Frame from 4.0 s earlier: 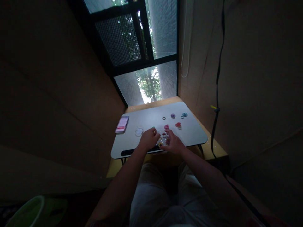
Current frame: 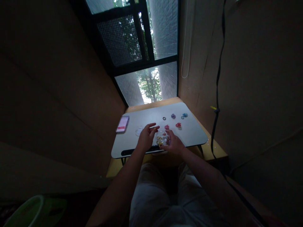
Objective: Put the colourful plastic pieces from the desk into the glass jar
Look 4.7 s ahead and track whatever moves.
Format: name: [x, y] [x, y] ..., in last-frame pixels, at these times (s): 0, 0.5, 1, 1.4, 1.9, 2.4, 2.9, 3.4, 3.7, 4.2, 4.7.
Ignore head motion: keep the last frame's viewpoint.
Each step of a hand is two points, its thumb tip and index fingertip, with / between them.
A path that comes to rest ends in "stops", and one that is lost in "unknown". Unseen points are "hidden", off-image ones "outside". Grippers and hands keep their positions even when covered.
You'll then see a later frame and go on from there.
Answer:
clear glass jar: [163, 139] [163, 141] [166, 136] [170, 136] [170, 135] [170, 136] [168, 134] stops
black plastic ring: [164, 119] [164, 119] [164, 119] [164, 119] [165, 118] [167, 116] [162, 128] [162, 130] hidden hidden hidden
left hand: [156, 129]/[156, 125] [158, 132]/[161, 132] [155, 130]/[156, 130] [160, 120]/[162, 118] [164, 121]/[166, 120] [166, 115]/[166, 116] [163, 127]/[160, 127] [162, 131]/[161, 131] [163, 131]/[162, 130] [162, 132]/[162, 132] [164, 132]/[164, 135]
right hand: [160, 148]/[164, 132] [160, 148]/[164, 132] [164, 145]/[168, 128] [168, 145]/[170, 129] [168, 145]/[171, 128] [168, 145]/[170, 129] [165, 142]/[168, 128] [164, 143]/[168, 129] stops

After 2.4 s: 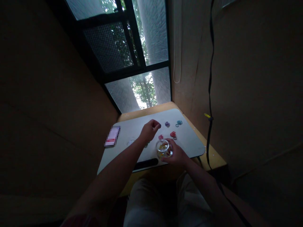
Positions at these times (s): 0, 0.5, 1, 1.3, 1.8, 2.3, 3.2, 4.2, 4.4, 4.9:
black plastic ring: [160, 127] [154, 143] [154, 145] hidden hidden hidden hidden hidden hidden hidden
bunch of purple plastic rings: [168, 124] [168, 124] [168, 124] [168, 124] [168, 124] [168, 124] [168, 124] [163, 122] [160, 123] [150, 142]
left hand: [159, 126]/[159, 127] [154, 141]/[152, 142] [155, 145]/[154, 145] [155, 145]/[155, 144] [155, 146]/[155, 146] [157, 147]/[157, 149] [167, 125]/[170, 120] [166, 122]/[165, 123] [163, 124]/[161, 123] [151, 142]/[149, 142]

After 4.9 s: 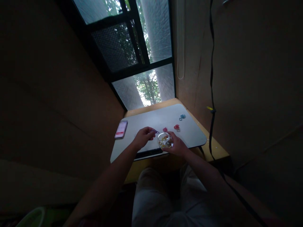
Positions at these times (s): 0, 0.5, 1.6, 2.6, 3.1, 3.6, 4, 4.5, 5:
left hand: [157, 131]/[155, 133] [156, 131]/[155, 132] [160, 133]/[160, 134] [158, 124]/[158, 124] [158, 119]/[157, 127] [160, 119]/[159, 128] [161, 120]/[159, 128] [156, 121]/[154, 129] [155, 127]/[154, 129]

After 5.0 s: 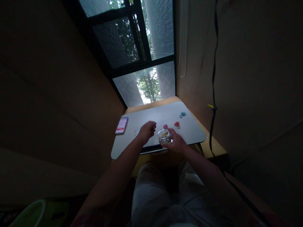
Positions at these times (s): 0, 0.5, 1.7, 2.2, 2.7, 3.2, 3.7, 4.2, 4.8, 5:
bunch of purple plastic rings: [154, 128] [155, 127] hidden hidden hidden hidden hidden [161, 130] hidden hidden
left hand: [156, 122]/[155, 125] [159, 127]/[157, 129] [164, 129]/[166, 129] [164, 128]/[168, 126] [163, 127]/[167, 129] [161, 134]/[166, 127] [162, 133]/[164, 133] [163, 129]/[165, 130] [164, 131]/[162, 131] [163, 130]/[163, 132]

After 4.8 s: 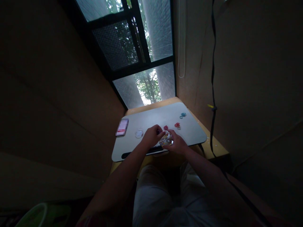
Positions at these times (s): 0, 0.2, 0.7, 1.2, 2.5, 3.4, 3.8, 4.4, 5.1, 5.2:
left hand: [164, 132]/[162, 133] [163, 131]/[163, 134] [159, 135]/[165, 133] [162, 135]/[163, 133] [162, 132]/[166, 133] [160, 135]/[165, 132] [160, 135]/[165, 133] [163, 135]/[166, 134] [162, 143]/[164, 142] [162, 142]/[164, 141]

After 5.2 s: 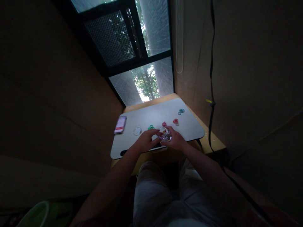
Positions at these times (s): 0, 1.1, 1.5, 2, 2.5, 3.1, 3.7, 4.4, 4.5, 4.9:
clear glass jar: [165, 135] [165, 136] [165, 137] [181, 127] [179, 130] [179, 131] [178, 130] [170, 133] stops
bunch of teal plastic rings: [182, 111] [182, 111] [182, 111] [182, 111] [182, 111] [179, 110] [162, 109] [162, 123] [164, 123] [166, 120]
left hand: [160, 138]/[161, 137] [159, 132]/[159, 131] [157, 132]/[160, 130] [165, 121]/[165, 118] [178, 113]/[185, 110] [177, 112]/[179, 113] [163, 109]/[164, 108] [164, 124]/[165, 122] [166, 124]/[166, 123] [165, 122]/[167, 120]
right hand: [161, 144]/[164, 127] [161, 144]/[164, 127] [162, 145]/[164, 128] [178, 136]/[182, 122] [176, 140]/[179, 124] [176, 142]/[179, 124] [175, 140]/[179, 125] [167, 141]/[170, 126] stops

